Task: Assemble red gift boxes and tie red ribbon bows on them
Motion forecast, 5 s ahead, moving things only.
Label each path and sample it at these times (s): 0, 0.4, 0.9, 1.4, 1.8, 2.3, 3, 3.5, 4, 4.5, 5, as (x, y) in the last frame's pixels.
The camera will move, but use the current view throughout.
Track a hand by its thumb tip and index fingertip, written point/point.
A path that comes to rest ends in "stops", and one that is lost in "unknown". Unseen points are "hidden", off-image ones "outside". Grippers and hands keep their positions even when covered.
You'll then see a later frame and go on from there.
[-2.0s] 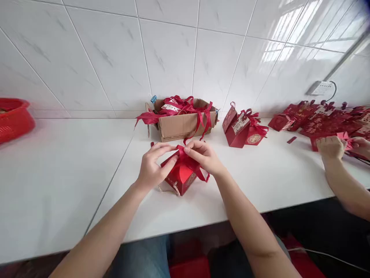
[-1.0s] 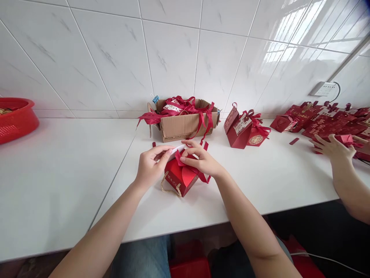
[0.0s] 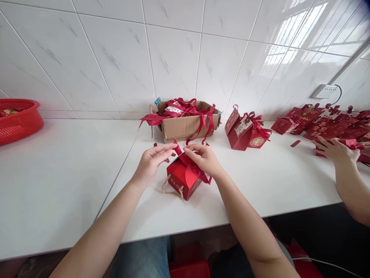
red gift box with gold rope handles: (184, 177) (186, 177) (187, 179) (185, 170) (184, 175) (176, 175) stops
red satin ribbon: (186, 158) (180, 155) (176, 158) (182, 160) (184, 160) (179, 162) (175, 159) (176, 153) (176, 143) (175, 125) (174, 114)
left hand: (173, 150)/(178, 146) (150, 139)/(159, 130) (130, 138)/(137, 130) (163, 145)/(163, 144) (182, 171)/(183, 145) (163, 181)/(165, 165) (128, 175)/(126, 176) (124, 118)/(120, 116) (155, 93)/(154, 99) (169, 79)/(168, 90) (175, 71)/(170, 82)
right hand: (185, 150)/(185, 156) (192, 152)/(186, 153) (195, 169)/(188, 162) (187, 164)/(190, 157) (199, 172)/(196, 173) (201, 157)/(197, 179) (209, 147)/(207, 150) (216, 125)/(220, 128) (202, 116)/(203, 120) (187, 102)/(186, 112) (180, 94)/(179, 98)

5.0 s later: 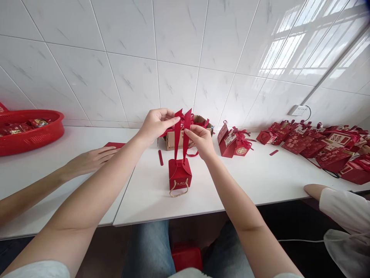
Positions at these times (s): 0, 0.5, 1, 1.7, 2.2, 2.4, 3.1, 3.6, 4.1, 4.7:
red gift box with gold rope handles: (180, 175) (180, 175) (180, 175) (180, 175) (180, 175) (180, 175) (180, 175) (187, 170) (187, 170) (185, 174)
red satin ribbon: (181, 139) (181, 138) (181, 138) (183, 134) (185, 134) (186, 140) (189, 139) (187, 156) (186, 161) (185, 164)
left hand: (183, 118)/(179, 120) (186, 121)/(182, 119) (183, 120)/(179, 117) (184, 119)/(179, 111) (183, 123)/(176, 122) (184, 141)/(182, 142) (191, 127)/(190, 129) (157, 144)/(154, 147) unknown
right hand: (185, 129)/(184, 129) (183, 128)/(181, 131) (177, 128)/(190, 135) (181, 123)/(178, 129) (186, 124)/(182, 130) (189, 127)/(183, 129) (189, 133)/(187, 139) (219, 153)/(217, 156) (218, 156)/(222, 152) (190, 171)/(187, 163)

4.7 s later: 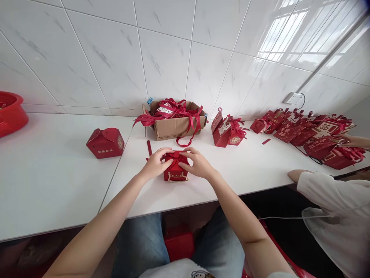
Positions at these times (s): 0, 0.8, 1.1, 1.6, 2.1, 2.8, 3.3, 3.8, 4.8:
red satin ribbon: (176, 156) (176, 159) (177, 159) (178, 159) (180, 160) (184, 155) (185, 155) (182, 153) (182, 154)
left hand: (173, 159)/(175, 153) (172, 159)/(170, 160) (169, 158)/(169, 160) (169, 158)/(168, 161) (172, 159)/(167, 158) (183, 150)/(181, 149) (186, 145)/(186, 148) (185, 144)/(185, 146) (177, 158)/(174, 161)
right hand: (181, 164)/(177, 155) (182, 161)/(180, 160) (185, 159)/(182, 161) (186, 160)/(185, 162) (189, 160)/(192, 168) (188, 156)/(184, 154) (184, 155)/(185, 154) (182, 155)/(182, 155) (183, 156)/(183, 159)

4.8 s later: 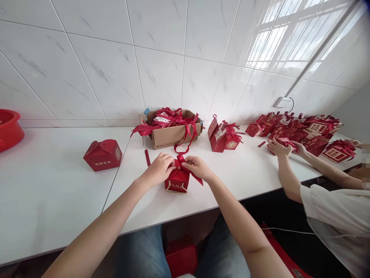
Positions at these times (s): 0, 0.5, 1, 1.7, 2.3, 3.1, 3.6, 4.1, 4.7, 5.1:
left hand: (175, 165)/(173, 168) (184, 155)/(189, 149) (181, 158)/(175, 164) (181, 164)/(177, 159) (180, 166)/(180, 157) (181, 165)/(183, 151) (182, 166)/(181, 168) (179, 165)/(180, 168) stops
right hand: (181, 163)/(182, 166) (181, 165)/(177, 167) (179, 164)/(180, 170) (179, 164)/(182, 161) (182, 163)/(180, 165) (183, 163)/(182, 167) (185, 162)/(182, 167) (186, 166)/(182, 166) (187, 169)/(184, 169) (187, 171)/(181, 167)

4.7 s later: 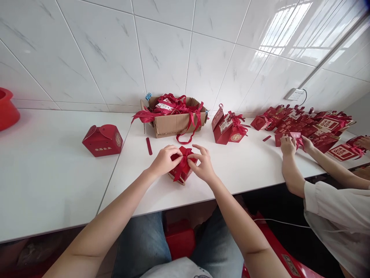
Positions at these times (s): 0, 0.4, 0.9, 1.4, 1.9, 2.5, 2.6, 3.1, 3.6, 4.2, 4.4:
right hand: (189, 160)/(186, 160) (189, 162)/(183, 158) (187, 163)/(182, 157) (184, 165)/(181, 156) (183, 166)/(180, 157) (189, 160)/(183, 155) (191, 158)/(184, 153) (194, 152)/(190, 150) (190, 153)/(180, 153) (190, 159)/(180, 162) (190, 159)/(180, 162)

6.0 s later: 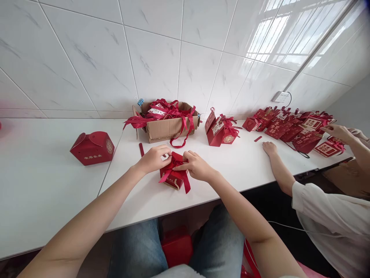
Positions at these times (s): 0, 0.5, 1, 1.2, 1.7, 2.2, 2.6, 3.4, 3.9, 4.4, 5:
right hand: (184, 166)/(173, 169) (183, 162)/(175, 161) (186, 164)/(175, 160) (185, 165)/(173, 162) (184, 167)/(172, 165) (184, 167)/(172, 164) (184, 167)/(172, 165) (184, 167)/(172, 165) (185, 166)/(173, 162) stops

